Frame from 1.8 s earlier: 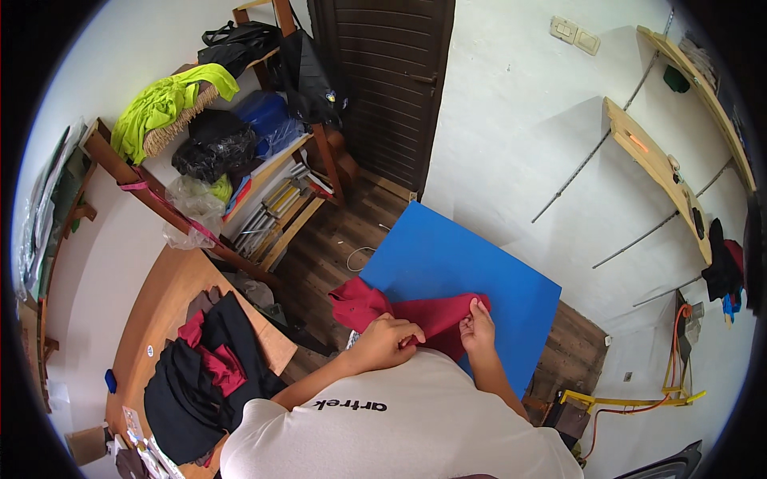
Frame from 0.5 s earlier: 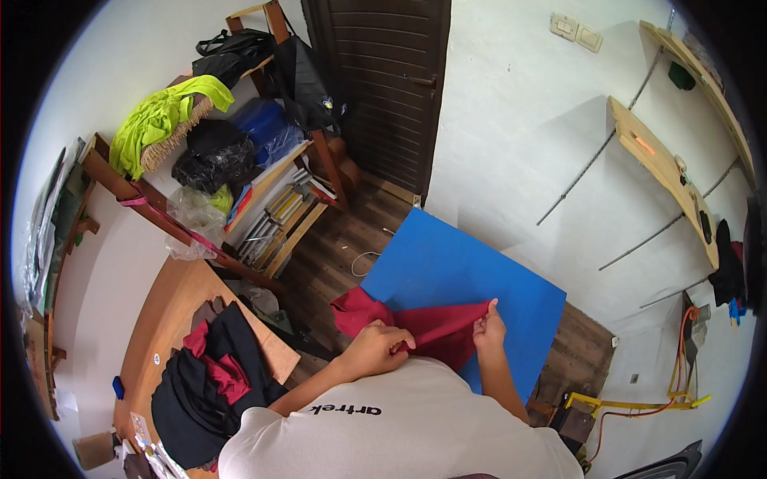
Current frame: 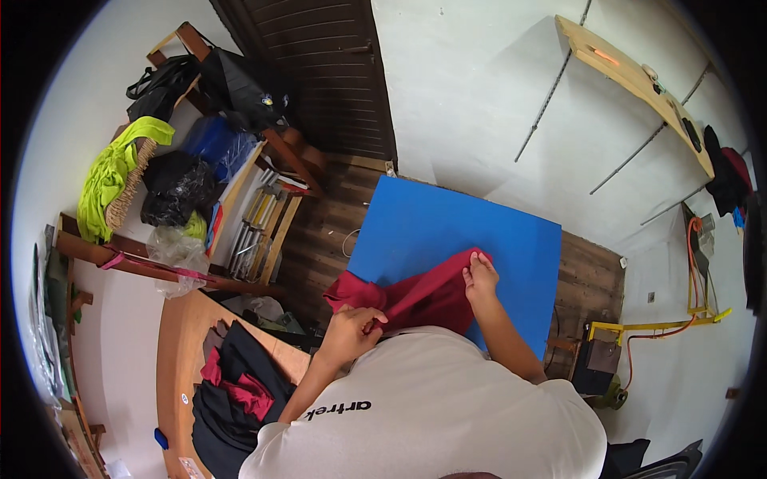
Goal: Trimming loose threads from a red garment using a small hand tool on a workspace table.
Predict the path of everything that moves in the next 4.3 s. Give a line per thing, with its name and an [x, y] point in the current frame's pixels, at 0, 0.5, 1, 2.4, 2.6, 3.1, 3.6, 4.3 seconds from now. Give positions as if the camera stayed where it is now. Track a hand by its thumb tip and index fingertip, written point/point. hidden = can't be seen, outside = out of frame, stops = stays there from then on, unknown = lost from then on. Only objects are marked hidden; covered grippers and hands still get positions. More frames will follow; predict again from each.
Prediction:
red T-shirt: [415, 298] [414, 299] [414, 301] [414, 300] [415, 298] [409, 300] [399, 298] [411, 311]
orange thread snips: [605, 56] [605, 56] [605, 56] [605, 56] [605, 56] [605, 56] [602, 58] [437, 285]
left hand: [377, 330]/[381, 321] [363, 331]/[365, 322] [356, 330]/[359, 321] [422, 265]/[425, 253] [415, 264]/[415, 266] [395, 270]/[409, 281] [401, 264]/[394, 256] [415, 285]/[410, 269]
right hand: [476, 249]/[476, 253] [479, 248]/[478, 254] [483, 243]/[481, 249] [439, 264]/[428, 267] [436, 264]/[430, 264] [641, 65]/[645, 64] [602, 59]/[605, 55] [424, 290]/[430, 277]

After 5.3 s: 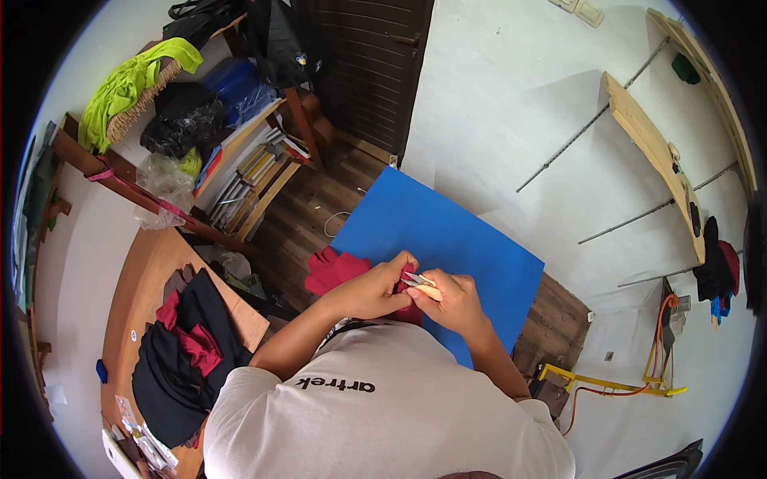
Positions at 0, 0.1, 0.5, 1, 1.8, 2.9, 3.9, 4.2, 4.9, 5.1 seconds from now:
orange thread snips: [424, 287] [424, 286] [426, 283] [439, 268] [438, 256] [428, 286] stops
left hand: [411, 296]/[412, 274] [411, 297]/[412, 274] [412, 294]/[414, 273] [414, 291]/[415, 275] [408, 295]/[410, 257] [405, 270]/[400, 284] [404, 275]/[400, 286] [404, 274]/[401, 285] [409, 291]/[410, 289] [409, 289]/[411, 288]
right hand: [409, 290]/[422, 281] [410, 289]/[422, 281] [413, 283]/[421, 280] [421, 267]/[427, 267] [414, 265]/[426, 261] [419, 290]/[432, 286] stops

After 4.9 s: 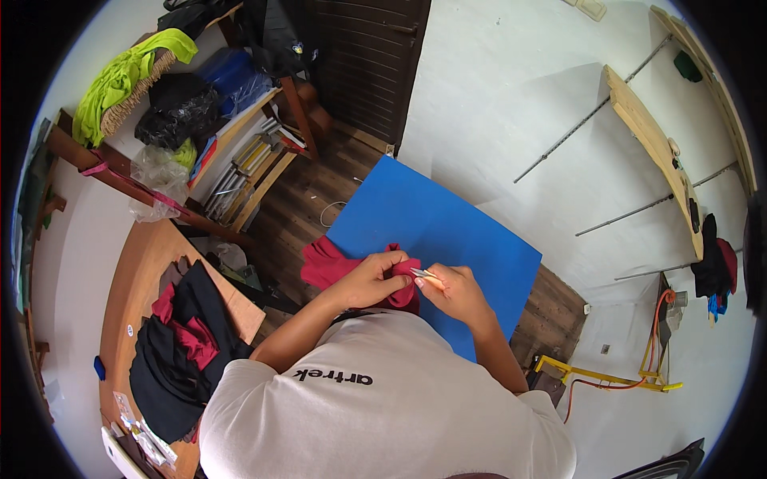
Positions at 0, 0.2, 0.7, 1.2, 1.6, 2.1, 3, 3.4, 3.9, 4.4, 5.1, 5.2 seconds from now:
orange thread snips: [429, 278] [428, 275] [432, 260] [456, 230] [441, 253] [487, 235] [422, 277] stops
left hand: [407, 281]/[408, 279] [407, 279]/[408, 278] [413, 281]/[411, 280] [412, 284]/[411, 281] [413, 283]/[412, 281] [409, 284]/[409, 283] [400, 260]/[405, 267] [401, 261]/[407, 267] stops
right hand: [418, 279]/[430, 282] [418, 278]/[431, 282] [412, 264]/[427, 257] [445, 230]/[443, 235] [430, 242]/[430, 249] [460, 227]/[457, 231] [408, 274]/[421, 275] [406, 275]/[421, 281] stops

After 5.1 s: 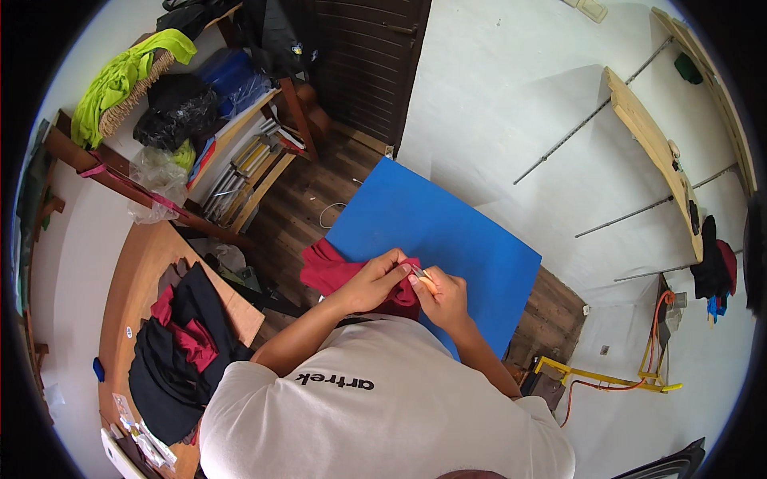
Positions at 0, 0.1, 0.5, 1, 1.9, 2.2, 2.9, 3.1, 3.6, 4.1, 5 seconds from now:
red T-shirt: [342, 273] [342, 274] [342, 274] [343, 274] [346, 274] [390, 290] [377, 277] [373, 275] [387, 296] [395, 271] [366, 292]
orange thread snips: [424, 279] [425, 280] [424, 279] [426, 280] [462, 241] [509, 211] [635, 117] [640, 124] stops
left hand: [407, 266]/[408, 274] [407, 265]/[408, 274] [407, 265]/[408, 276] [409, 265]/[408, 277] [409, 266]/[407, 276] [397, 268]/[393, 279] [388, 288]/[378, 272] [389, 290]/[380, 265] [383, 280]/[383, 254] [292, 257]/[276, 240] [370, 280]/[367, 281]
right hand: [411, 278]/[424, 285] [411, 277]/[424, 284] [410, 278]/[423, 284] [411, 278]/[424, 284] [440, 241]/[447, 247] [504, 207]/[499, 218] [637, 114]/[638, 103] [527, 169]/[526, 155] [424, 257]/[427, 261] [535, 231]/[533, 230] [383, 278]/[384, 271]

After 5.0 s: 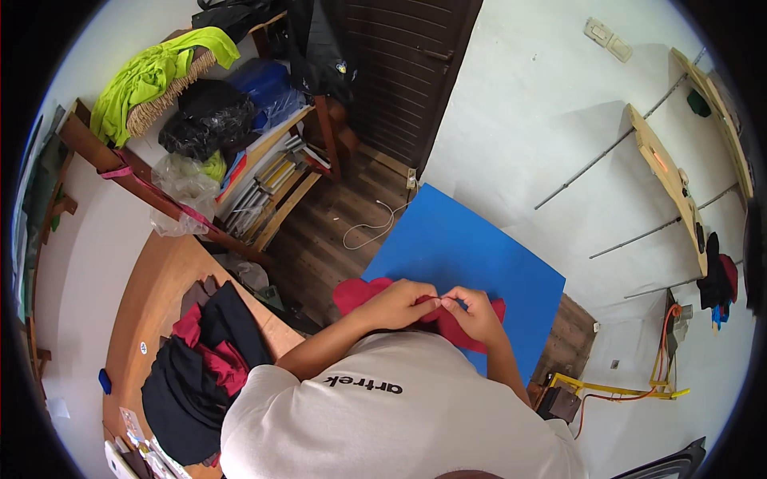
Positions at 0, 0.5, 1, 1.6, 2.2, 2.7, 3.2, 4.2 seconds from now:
red T-shirt: [431, 317] [416, 310] [413, 302] [399, 290] [384, 279] [382, 282] [380, 277] [392, 267]
left hand: [439, 306]/[433, 307] [422, 294]/[412, 295] [418, 282]/[414, 279] [388, 244]/[388, 254] [346, 210]/[347, 223] [319, 211]/[321, 225] [284, 208]/[291, 217] [283, 205]/[288, 214]
right hand: [447, 303]/[446, 297] [428, 296]/[431, 300] [433, 291]/[438, 295] [432, 285]/[444, 296] [437, 291]/[450, 303] [454, 292]/[468, 301] [479, 282]/[499, 293] [542, 249]/[546, 258]

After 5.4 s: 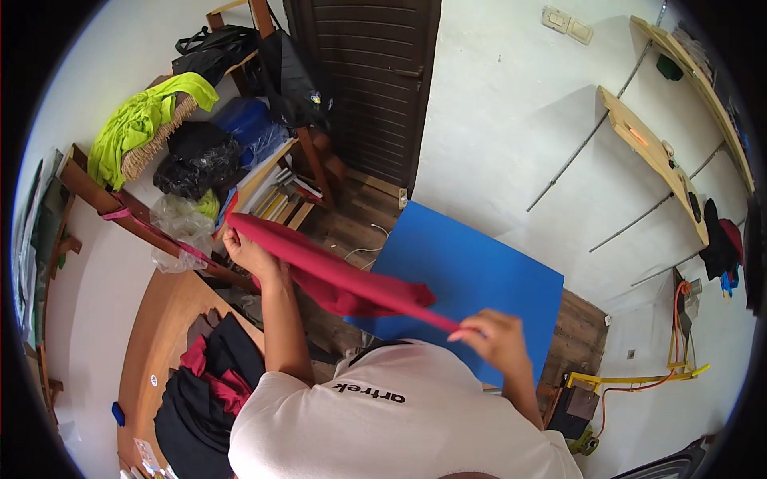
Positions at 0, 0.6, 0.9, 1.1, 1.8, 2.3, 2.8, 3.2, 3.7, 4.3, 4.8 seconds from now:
red T-shirt: [338, 280] [471, 214] [476, 280] [473, 288] [451, 300] [454, 293] [455, 293] [459, 295] stops
left hand: [241, 221]/[241, 226] [534, 240]/[544, 217] [420, 290]/[404, 272] [416, 289]/[399, 275] [371, 334]/[361, 330] [367, 297]/[354, 288] [344, 315]/[338, 317] [354, 362]/[346, 360] [419, 266]/[413, 246] [425, 241]/[421, 222] [446, 251]/[436, 231]
right hand: [455, 337]/[463, 328] [453, 352]/[454, 351] [470, 359]/[473, 366] [461, 373]/[464, 377] [452, 400]/[460, 409] [504, 315]/[510, 314] [526, 308]/[543, 301] [523, 281]/[537, 266] [512, 309]/[532, 298] [528, 278]/[536, 265] [503, 273]/[517, 259]

